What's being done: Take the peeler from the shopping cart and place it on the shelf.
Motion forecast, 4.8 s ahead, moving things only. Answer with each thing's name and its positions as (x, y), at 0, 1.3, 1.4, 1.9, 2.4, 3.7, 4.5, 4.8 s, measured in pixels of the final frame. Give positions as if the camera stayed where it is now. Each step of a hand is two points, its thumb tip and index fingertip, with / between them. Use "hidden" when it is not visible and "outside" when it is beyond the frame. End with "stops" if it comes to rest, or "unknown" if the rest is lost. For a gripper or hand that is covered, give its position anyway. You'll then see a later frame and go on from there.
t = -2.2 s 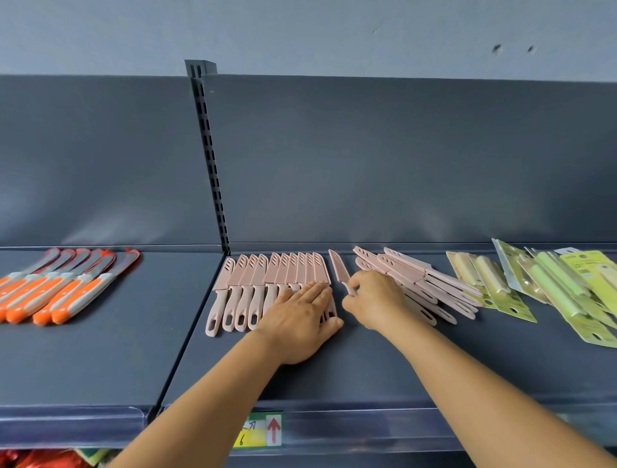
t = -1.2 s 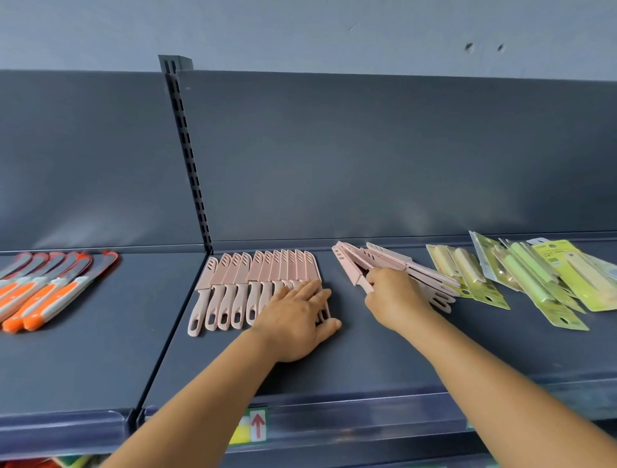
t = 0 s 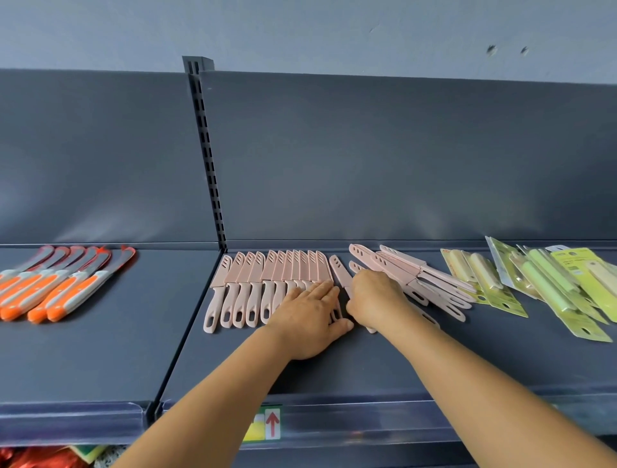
pink sheathed knife: (349, 289) (338, 281) (338, 281) (338, 281) (338, 281) (338, 281) hidden hidden
pink sheathed knife: hidden (382, 276) (376, 282) (347, 282) (345, 281) (352, 281) hidden hidden
pink sheathed knife: hidden hidden hidden hidden hidden (394, 268) (354, 264) (351, 266)
pink sheathed knife: hidden hidden hidden hidden hidden (429, 275) (391, 270) (375, 273)
left hand: (351, 317)/(338, 279) (355, 314)/(347, 281) (354, 312)/(346, 281) (353, 314)/(340, 289) (365, 317)/(357, 283) (427, 282)/(405, 285) (355, 290)/(347, 263) (364, 297)/(354, 273)
right hand: (359, 302)/(358, 293) (401, 296)/(395, 291) (391, 290)/(386, 293) (363, 285)/(353, 284) (369, 286)/(349, 279) (430, 277)/(443, 285) (394, 268)/(385, 260) (380, 275)/(371, 267)

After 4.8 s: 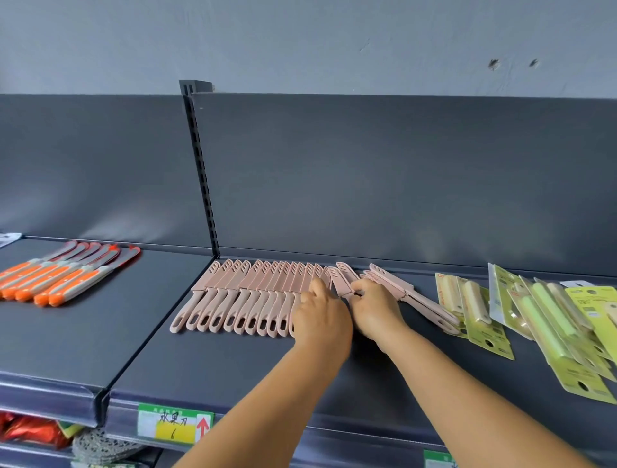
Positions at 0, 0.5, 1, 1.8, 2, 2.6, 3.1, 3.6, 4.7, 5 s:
pink sheathed knife: (347, 291) (342, 292) (338, 293) (332, 292) (332, 292) (332, 292) (332, 292) hidden hidden hidden
pink sheathed knife: hidden hidden hidden (364, 288) (354, 294) (343, 293) stops
pink sheathed knife: hidden hidden hidden (372, 317) (372, 317) (369, 317) (360, 300) (355, 295) stops
pink sheathed knife: hidden hidden hidden hidden hidden hidden hidden (398, 285) (415, 298) (417, 298)
left hand: (329, 315)/(325, 289) (356, 327)/(337, 306) (354, 331)/(336, 298) (356, 329)/(348, 306) (354, 331)/(345, 294) (352, 324)/(353, 298) (357, 330)/(351, 310) (375, 334)/(375, 300) (421, 334)/(408, 311) (416, 330)/(398, 310)
right hand: (353, 294)/(348, 285) (347, 296)/(347, 300) (341, 296)/(343, 300) (379, 301)/(385, 315) (365, 307)/(367, 318) (367, 332)/(374, 321) (363, 309)/(371, 312) (401, 297)/(405, 283) (419, 310)/(423, 312) (423, 311)/(424, 294)

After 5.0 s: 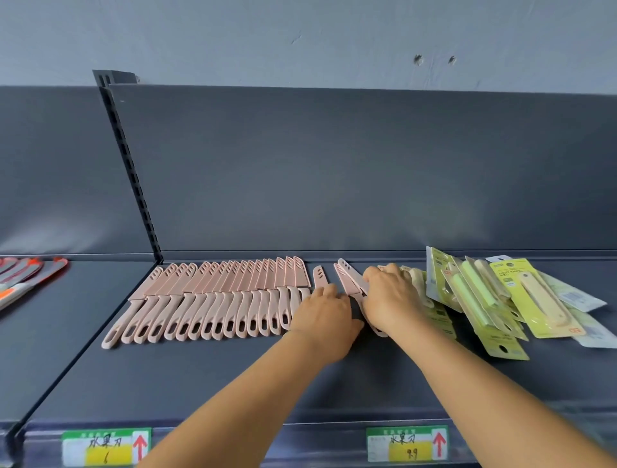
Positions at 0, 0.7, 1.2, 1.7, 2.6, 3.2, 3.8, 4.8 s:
pink sheathed knife: (322, 287) (301, 286) stops
pink sheathed knife: hidden (329, 283) (316, 275) (310, 282) stops
pink sheathed knife: (362, 285) (366, 281) (341, 287) (327, 288) stops
pink sheathed knife: (356, 296) (356, 296) (356, 296) (356, 296) (346, 290) (344, 293) (325, 285) (329, 288)
left hand: (360, 316)/(344, 298) (335, 314)/(338, 299) (311, 301)/(318, 279) (330, 313)/(318, 306) (339, 317)/(338, 296) (338, 316)/(333, 302) (338, 317)/(331, 302) (346, 317)/(336, 302)
right hand: (368, 297)/(369, 280) (383, 295)/(378, 289) (357, 297)/(341, 294) (341, 294)/(329, 293) (367, 304)/(365, 294) (354, 300)/(358, 291) (328, 287)/(341, 288) (340, 301)/(332, 302)

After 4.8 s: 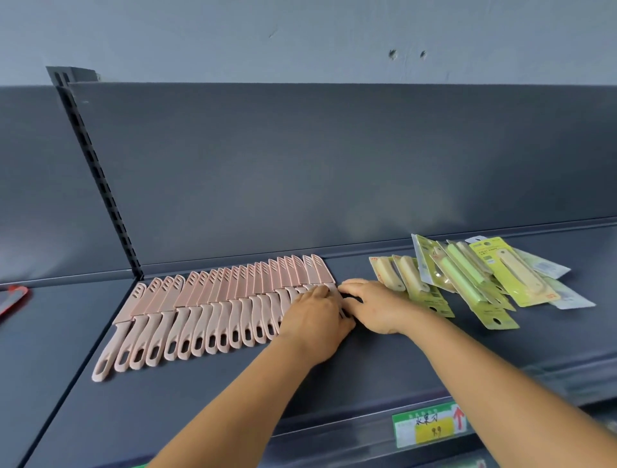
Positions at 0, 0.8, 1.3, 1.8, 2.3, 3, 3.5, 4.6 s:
beige peeler on green card: (388, 275) (398, 267) (397, 265) (385, 271) (379, 264) (383, 270) stops
beige peeler on green card: (417, 284) (417, 284) (417, 284) (415, 267) (411, 268) (418, 256) (429, 263) (429, 263)
green peeler on green card: (428, 262) (437, 259) (442, 254) (436, 245) (436, 245) (443, 258) (478, 253) (442, 257)
beige peeler on green card: hidden (446, 252) (460, 243) (456, 243) (456, 243) (463, 248) (496, 237) (482, 251)
green peeler on green card: (470, 270) (484, 251) (550, 257) stops
left hand: (352, 312)/(337, 298) (445, 291)/(419, 263) (436, 278)/(411, 270) (401, 279)/(384, 275) (392, 270)/(379, 268) (454, 272)/(432, 255) (488, 266)/(454, 248) (475, 280)/(450, 272)
right hand: (342, 296)/(333, 299) (452, 285)/(430, 256) (454, 283)/(428, 256) (415, 285)/(413, 262) (421, 270)/(410, 266) (460, 269)/(451, 254) (508, 252)/(504, 251) (466, 272)/(464, 264)

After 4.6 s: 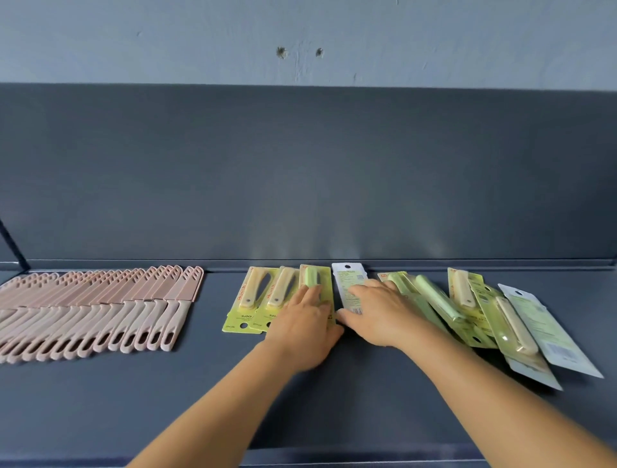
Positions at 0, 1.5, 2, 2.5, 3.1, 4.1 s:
beige peeler on green card: (250, 298) (250, 298) (257, 281) (253, 286) (246, 290) (245, 298)
green peeler on green card: (314, 288) (319, 288) (315, 295) (306, 305) (311, 301) (315, 292)
beige peeler on green card: (351, 287) (356, 294) (357, 294) (357, 294) (357, 294) (391, 320)
left hand: (341, 320)/(330, 306) (340, 321)/(333, 279) (301, 298)/(278, 275) (291, 310)/(286, 282) (275, 302)/(279, 279) (382, 324)/(388, 294)
right hand: (337, 308)/(352, 298) (377, 320)/(378, 301) (325, 303)/(316, 276) (298, 316)/(302, 282) (295, 312)/(297, 302) (404, 307)/(396, 293)

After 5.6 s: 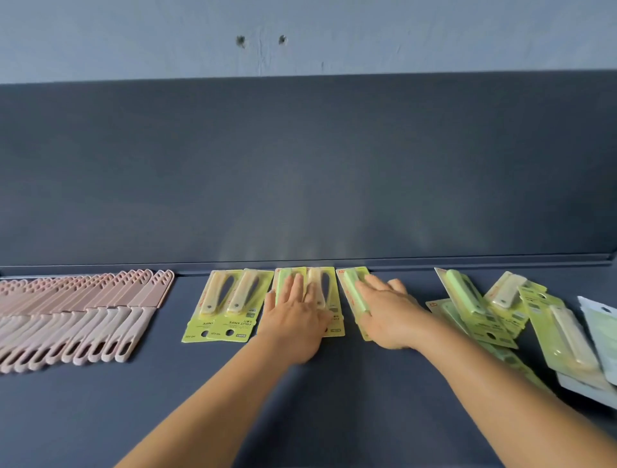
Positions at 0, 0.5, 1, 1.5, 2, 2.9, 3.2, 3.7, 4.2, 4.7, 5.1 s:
green peeler on green card: (358, 297) (356, 298) (364, 300) (364, 300) (366, 290) (373, 301) stops
green peeler on green card: (477, 340) (477, 340) (499, 360) (464, 320) (409, 296) (407, 302) stops
green peeler on green card: (471, 303) (471, 303) (429, 286) (429, 295) (419, 297) (456, 296) stops
beige peeler on green card: (509, 294) (509, 294) (509, 294) (509, 294) (509, 294) (517, 288) (493, 293) (494, 290) (543, 289) stops
large cream peeler pack: (567, 336) (567, 336) (567, 336) (567, 336) (567, 336) (604, 342) (599, 323) (561, 308) (565, 309) (563, 302) (591, 297)
left hand: (325, 305)/(314, 274) (330, 306)/(318, 268) (499, 338)/(465, 296) (475, 322)/(450, 277) (416, 303)/(402, 274) (512, 322)/(524, 292) (517, 323)/(503, 309) (513, 317)/(492, 290) (605, 362)/(555, 294) (593, 348)/(565, 294) (546, 295)/(580, 261)
right hand: (365, 310)/(356, 276) (365, 308)/(360, 280) (479, 308)/(452, 288) (491, 302)/(459, 271) (453, 301)/(436, 279) (536, 329)/(534, 292) (563, 330)/(549, 299) (550, 289)/(533, 273) (591, 312)/(566, 310) (562, 305)/(544, 283) (605, 303)/(590, 306)

